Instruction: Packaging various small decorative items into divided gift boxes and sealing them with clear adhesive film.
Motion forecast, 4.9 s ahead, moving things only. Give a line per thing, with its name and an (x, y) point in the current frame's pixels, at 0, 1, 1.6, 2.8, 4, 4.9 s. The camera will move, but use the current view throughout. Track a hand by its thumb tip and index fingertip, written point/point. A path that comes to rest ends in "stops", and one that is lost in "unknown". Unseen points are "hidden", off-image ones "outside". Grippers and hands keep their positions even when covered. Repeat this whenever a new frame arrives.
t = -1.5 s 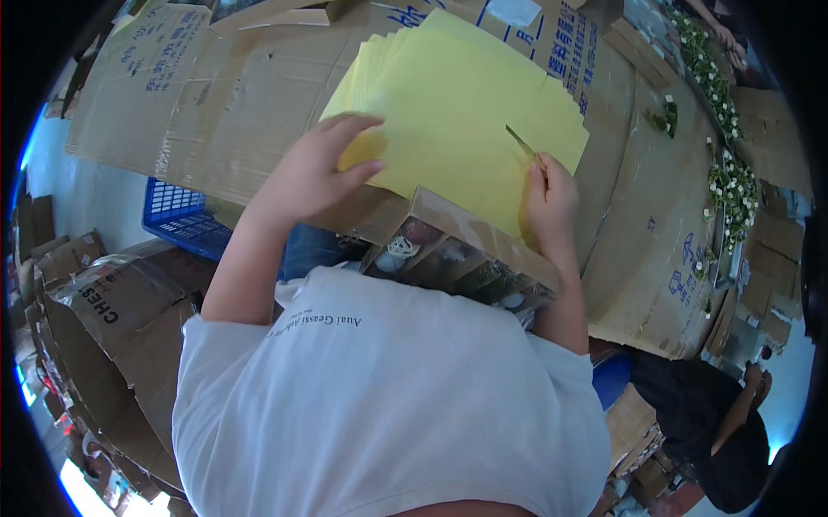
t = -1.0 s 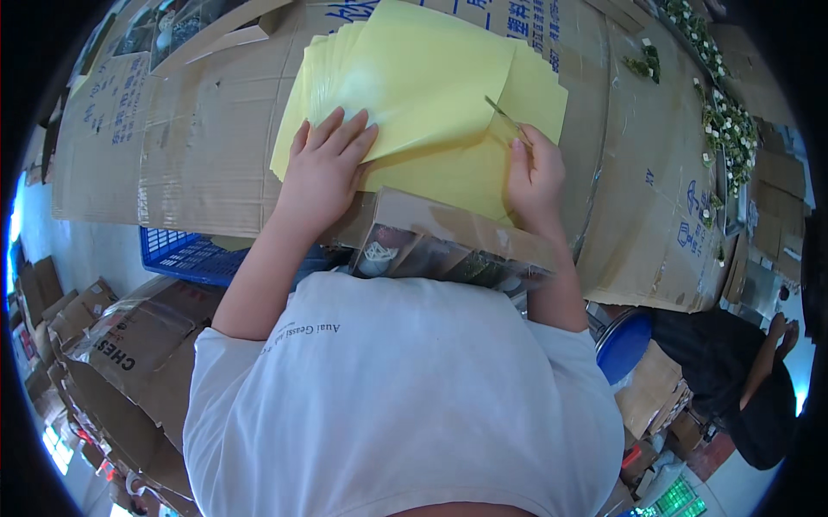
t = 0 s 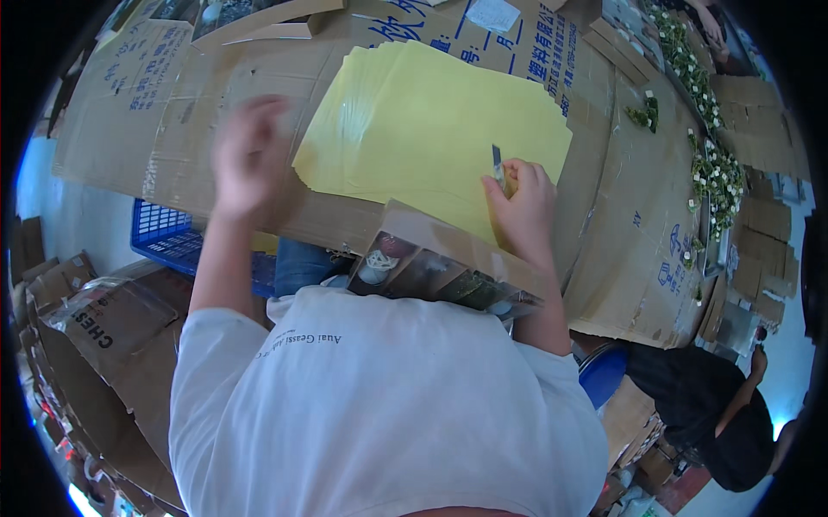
small utility blade with yellow taped handle: (499, 169) (476, 156) (491, 169) (476, 159) (515, 132) (515, 132)
divided gift box with clear lid: (449, 262) (449, 262) (437, 259) (474, 262) (480, 247) (468, 258)
clear round sticker: hidden hidden hidden hidden (486, 136) (514, 193)
left hand: (256, 139)/(260, 114) (421, 116)/(420, 88) (441, 212)/(438, 174) (390, 286)/(392, 256) (456, 97)/(433, 76) (436, 248)/(457, 186)
right hand: (494, 178)/(503, 165) (477, 172)/(474, 157) (508, 189)/(509, 183) (485, 179)/(487, 163) (499, 138)/(505, 128) (530, 178)/(523, 171)

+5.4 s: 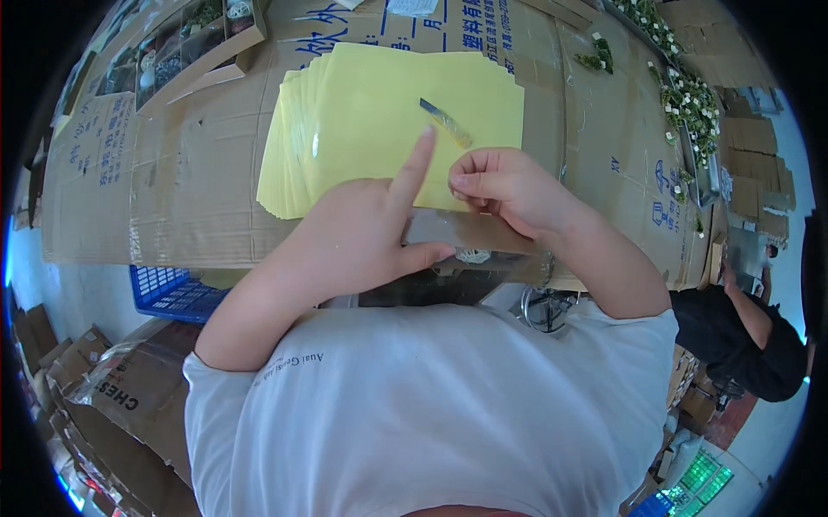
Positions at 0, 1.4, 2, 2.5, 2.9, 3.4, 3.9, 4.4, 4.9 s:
small utility blade with yellow taped handle: (446, 121) (438, 90) (443, 88) (453, 94) (453, 94) (453, 94) (449, 89) (434, 127) (433, 131)
divided gift box with clear lid: (453, 256) (430, 248) (430, 248) (430, 248) (442, 259) (447, 257) (427, 252) (431, 227) (431, 227)
left hand: (435, 244)/(437, 158) (357, 92)/(355, 84) (405, 73)/(386, 37) (419, 167)/(402, 126) (405, 259)/(422, 209) (361, 294)/(373, 235) (359, 285)/(368, 217) (389, 151)/(394, 123) (388, 153)/(393, 140)
right hand: (450, 175)/(450, 180) (457, 110)/(452, 94) (444, 107)/(449, 67) (471, 141)/(478, 131) (434, 208)/(434, 212) (463, 236)/(441, 228) (444, 116)/(448, 104) (454, 130)/(442, 123) (450, 128)/(446, 125)

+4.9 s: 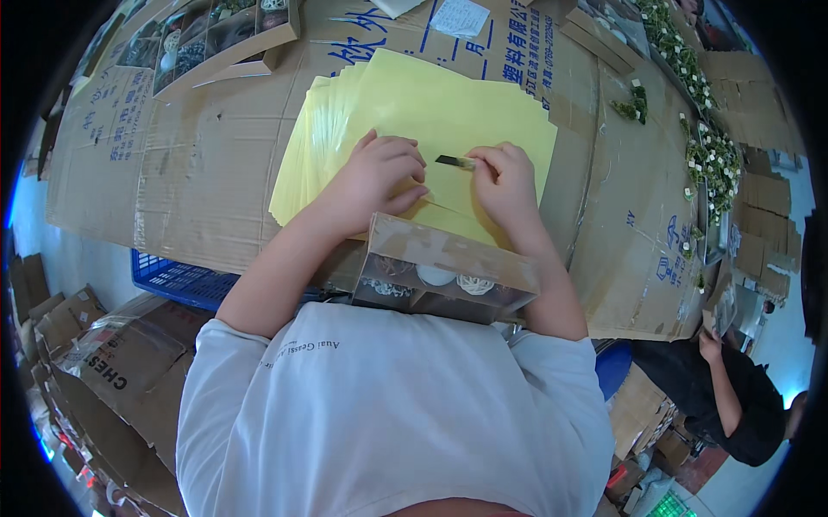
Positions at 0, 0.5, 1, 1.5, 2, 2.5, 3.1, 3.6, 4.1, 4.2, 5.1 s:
small utility blade with yellow taped handle: (458, 163) (468, 166) (468, 166) (468, 166) (468, 166) (468, 166) (468, 166) (461, 157) (409, 178) (401, 173) (417, 203)
divided gift box with clear lid: (444, 271) (444, 271) (451, 293) (347, 177) (212, 30) (214, 12) (199, 96) stops
divided gift box with clear lid: hidden hidden hidden (676, 307) (653, 302) (636, 324) (486, 322) (401, 312) (392, 327) stops
left hand: (410, 183)/(416, 170) (407, 192)/(440, 163) (422, 292)/(457, 235) (223, 175)/(249, 130) (140, 74)/(152, 77) (209, 51)/(182, 28) (420, 363)/(420, 253) (365, 333)/(355, 290) (360, 192)/(371, 169) (365, 199)/(380, 180) (346, 301)/(360, 227)
right hand: (475, 163)/(472, 159) (486, 157)/(487, 145) (449, 231)/(444, 234) (622, 191)/(626, 189) (658, 284)/(665, 298) (644, 335)/(634, 333) (528, 349)/(554, 313) (468, 167)/(479, 154) (430, 191)/(413, 175) (427, 187)/(409, 170) (444, 270)/(444, 266)

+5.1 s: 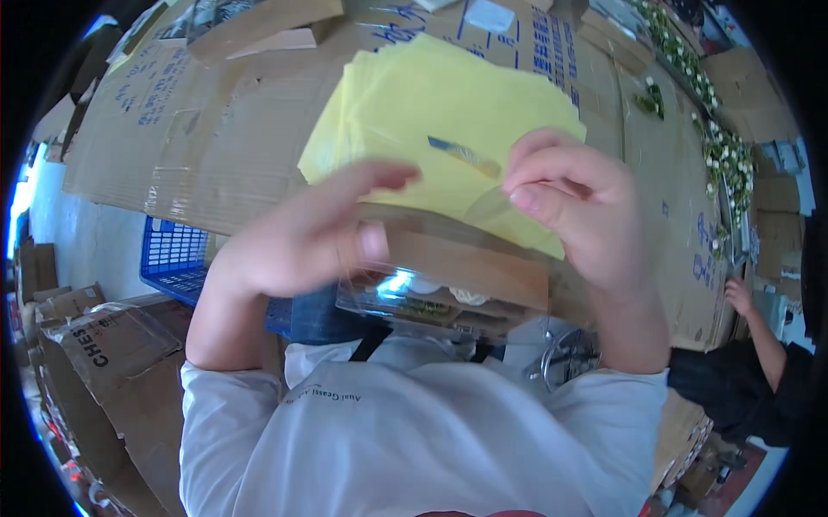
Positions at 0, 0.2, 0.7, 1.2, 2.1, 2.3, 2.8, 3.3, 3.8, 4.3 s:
small utility blade with yellow taped handle: (463, 154) (463, 154) (463, 154) (463, 154) (449, 148) (450, 131) (447, 120) (458, 139) stops
divided gift box with clear lid: (446, 282) (466, 315) (454, 301) (492, 314) (466, 333) (454, 301) (456, 299) (456, 299) (475, 312) (468, 332)
clear round sticker: (489, 207) (464, 245) (452, 243) (496, 281) hidden hidden hidden hidden hidden hidden
clear round sticker: hidden hidden hidden hidden hidden hidden hidden hidden (462, 267) (452, 291)
left hand: (388, 225)/(403, 167) (425, 345)/(428, 255) (422, 339)/(414, 243) (460, 339)/(463, 260) (372, 358)/(373, 300) (358, 336)/(356, 299) (411, 140)/(425, 119) (407, 86)/(397, 59) (430, 310)/(457, 239) (428, 352)/(424, 293)
right hand: (514, 176)/(516, 166) (468, 222)/(462, 223) (469, 374)/(469, 242) (504, 255)/(506, 249) (456, 197)/(465, 184) (462, 144)/(460, 132) (471, 136)/(455, 119) (453, 140)/(457, 94) (487, 269)/(481, 253) (456, 271)/(452, 273)

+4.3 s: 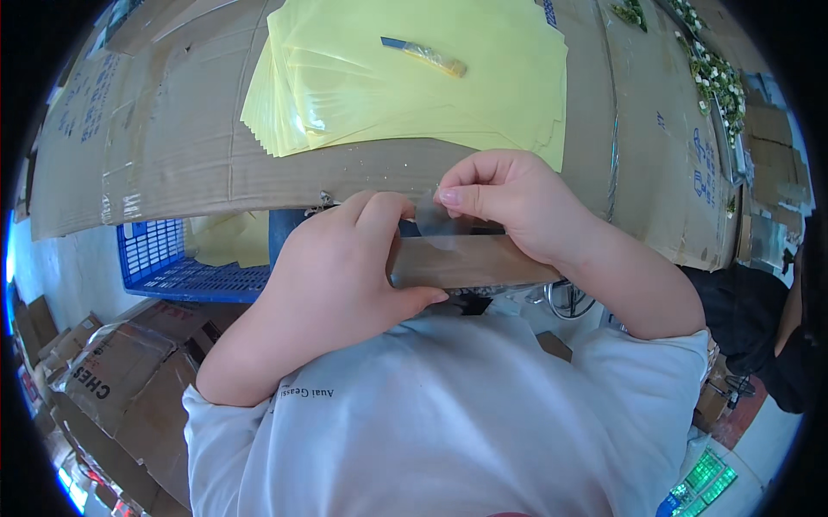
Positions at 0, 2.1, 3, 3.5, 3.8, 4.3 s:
small utility blade with yellow taped handle: (424, 54) (412, 34) (409, 23) (411, 15) stops
divided gift box with clear lid: (466, 265) (399, 207) (409, 208) (409, 208) (409, 208) (425, 228)
clear round sticker: hidden hidden hidden (426, 27) (375, 51) (407, 153)
left hand: (423, 296)/(407, 226) (322, 266)/(302, 238) (367, 41)/outside (298, 8)/(309, 18) (307, 23)/(353, 34) (384, 234)/(350, 188)
right hand: (441, 195)/(437, 198) (430, 53)/(425, 33) (435, 41)/(419, 21) (443, 24)/outside (414, 57)/(407, 33) (418, 133)/(418, 138)

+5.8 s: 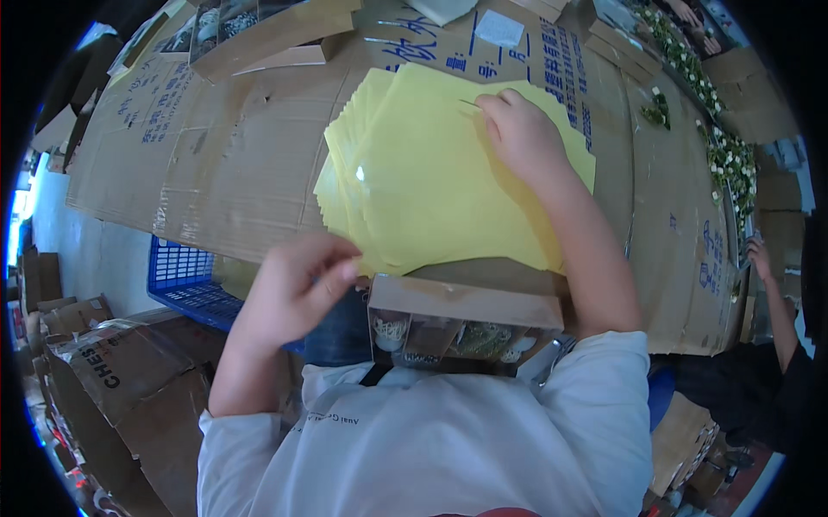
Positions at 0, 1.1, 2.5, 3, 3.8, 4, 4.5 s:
small utility blade with yellow taped handle: (474, 105) (493, 120) stops
divided gift box with clear lid: (463, 324) (463, 324) (471, 356) (464, 375) (437, 382) (438, 339) outside
clear round sticker: hidden (462, 125) (457, 327) (458, 358) hidden hidden hidden
left hand: (365, 270)/(362, 253) (436, 121)/(411, 87) (434, 370)/(457, 317) (425, 392)/(465, 314) (424, 393)/(416, 359) (370, 357)/(352, 303) (187, 4)/(191, 13)
right hand: (491, 124)/(482, 112) (483, 132)/(489, 129) (461, 312)/(462, 313) (464, 333)/(462, 333) (458, 392)/(455, 352) (547, 336)/(538, 244) (637, 102)/(634, 103)

